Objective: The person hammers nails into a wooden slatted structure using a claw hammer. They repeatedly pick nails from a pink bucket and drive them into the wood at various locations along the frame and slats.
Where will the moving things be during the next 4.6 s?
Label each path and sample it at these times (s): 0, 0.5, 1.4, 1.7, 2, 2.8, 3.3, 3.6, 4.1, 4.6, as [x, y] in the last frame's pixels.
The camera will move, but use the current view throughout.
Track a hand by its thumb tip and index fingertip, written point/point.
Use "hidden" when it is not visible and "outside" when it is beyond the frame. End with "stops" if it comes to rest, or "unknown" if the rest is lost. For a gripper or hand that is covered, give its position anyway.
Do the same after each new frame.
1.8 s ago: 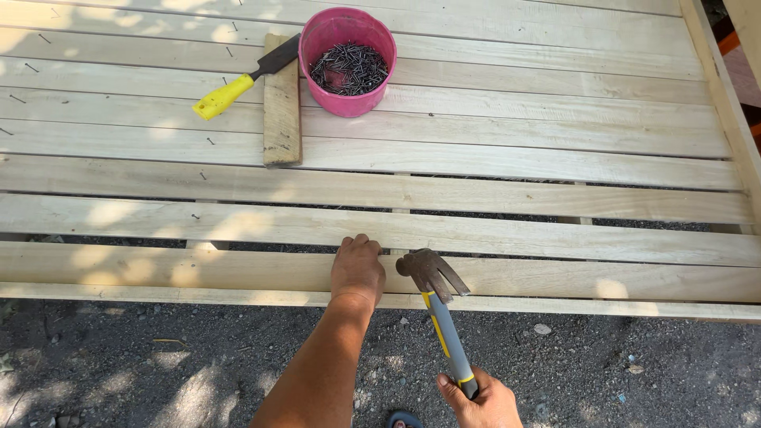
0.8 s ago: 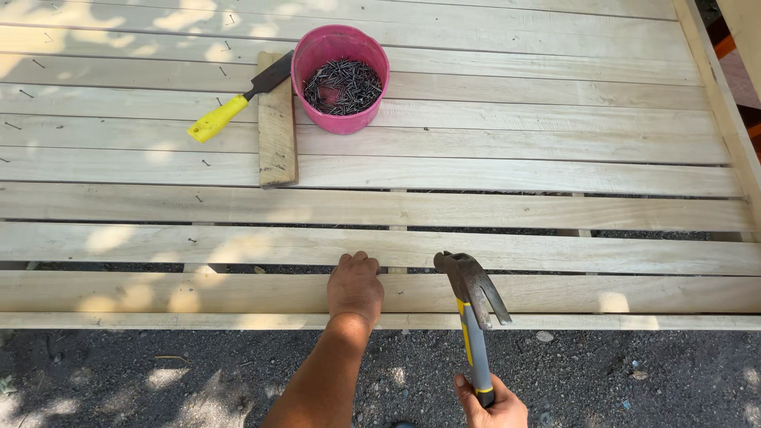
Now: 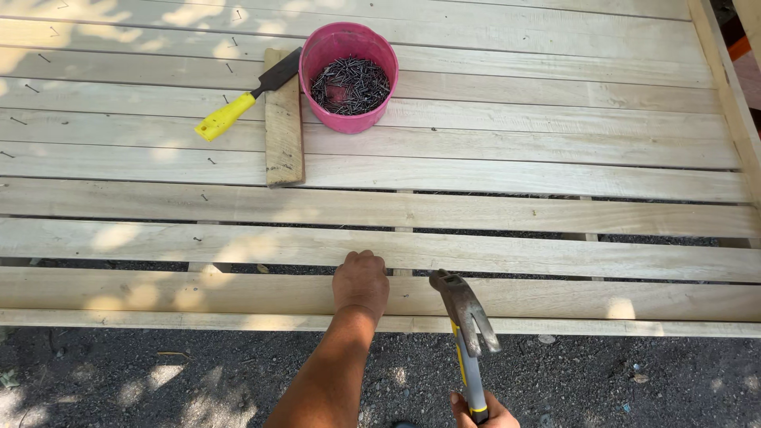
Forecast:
claw hammer with gray and yellow handle: [465, 339] [457, 332] [490, 346] [474, 337] [449, 317] [436, 319] [441, 312] [436, 324] [425, 311] [435, 226]
left hand: [378, 273]/[381, 277] [376, 276]/[377, 276] [376, 282]/[378, 274] [378, 278]/[379, 275] [376, 272]/[381, 270] [374, 273]/[381, 271] [373, 269]/[379, 269] [373, 272]/[378, 270] [371, 266]/[376, 268] [349, 180]/[361, 170]
right hand: [448, 382]/[462, 384] [448, 381]/[459, 381] [442, 385]/[449, 398] [438, 385]/[447, 393] [442, 380]/[454, 390] [439, 382]/[453, 376] [440, 377]/[451, 377] [439, 381]/[453, 382] [436, 371]/[451, 364] [417, 290]/[430, 311]

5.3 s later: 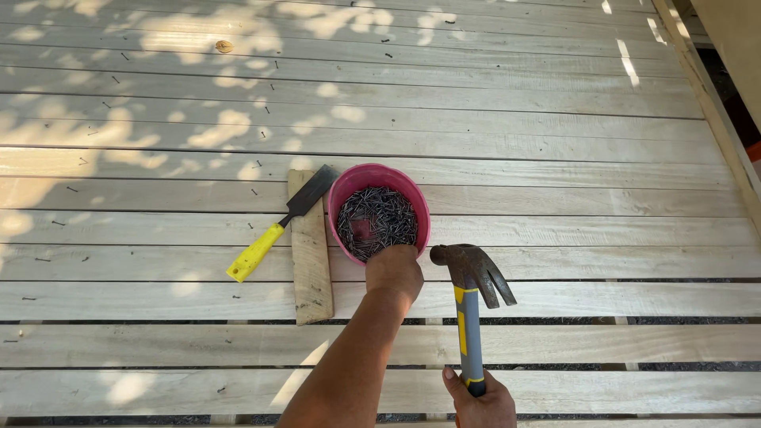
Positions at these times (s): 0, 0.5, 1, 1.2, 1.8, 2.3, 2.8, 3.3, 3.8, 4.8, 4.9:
claw hammer with gray and yellow handle: [467, 304] [543, 333] [629, 355] [646, 355] [620, 371] [618, 370] [617, 391] [631, 409] outside outside outside
pink bucket of nails: [378, 214] [467, 272] [570, 292] [603, 295] stops
small steel nail: hidden hidden hidden hidden hidden hidden [590, 306] [589, 308] [615, 402] [626, 426] [624, 426]
left hand: [410, 263]/[419, 260] [500, 291]/[507, 258] [591, 310]/[583, 296] [596, 298]/[587, 278] [587, 294]/[580, 288] [571, 289]/[573, 288] [576, 303]/[575, 301] [565, 297]/[572, 293] [589, 398]/[594, 394] [605, 422]/[607, 420] [603, 419]/[603, 418]
right hand: [447, 370]/[455, 393] [514, 393]/[518, 416] [618, 421]/outside [645, 422]/outside outside outside outside outside outside outside outside

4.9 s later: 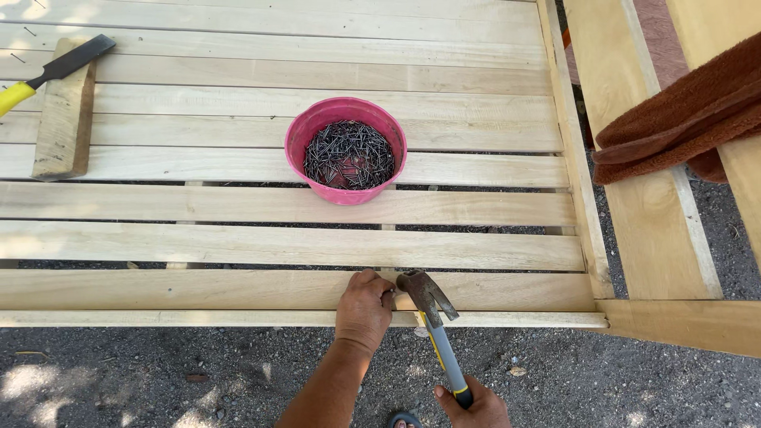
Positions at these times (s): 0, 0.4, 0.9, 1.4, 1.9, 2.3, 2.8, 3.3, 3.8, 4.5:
claw hammer with gray and yellow handle: [435, 329] [438, 332] [433, 332] [453, 325] [446, 312] [451, 324] [455, 319] [455, 318] [464, 332] [435, 326]
left hand: [388, 293]/[390, 292] [393, 292]/[389, 295] [390, 289]/[390, 294] [357, 282]/[363, 271] [369, 344]/[364, 261] [363, 320]/[360, 269] [361, 321]/[359, 268] stops
right hand: [434, 383]/[451, 380] [435, 386]/[454, 376] [436, 389]/[452, 381] [444, 378]/[463, 366] [440, 374]/[455, 373] [448, 376]/[463, 378] [447, 376]/[462, 374] [442, 368]/[456, 370] [441, 368]/[455, 363] [436, 380]/[452, 374]

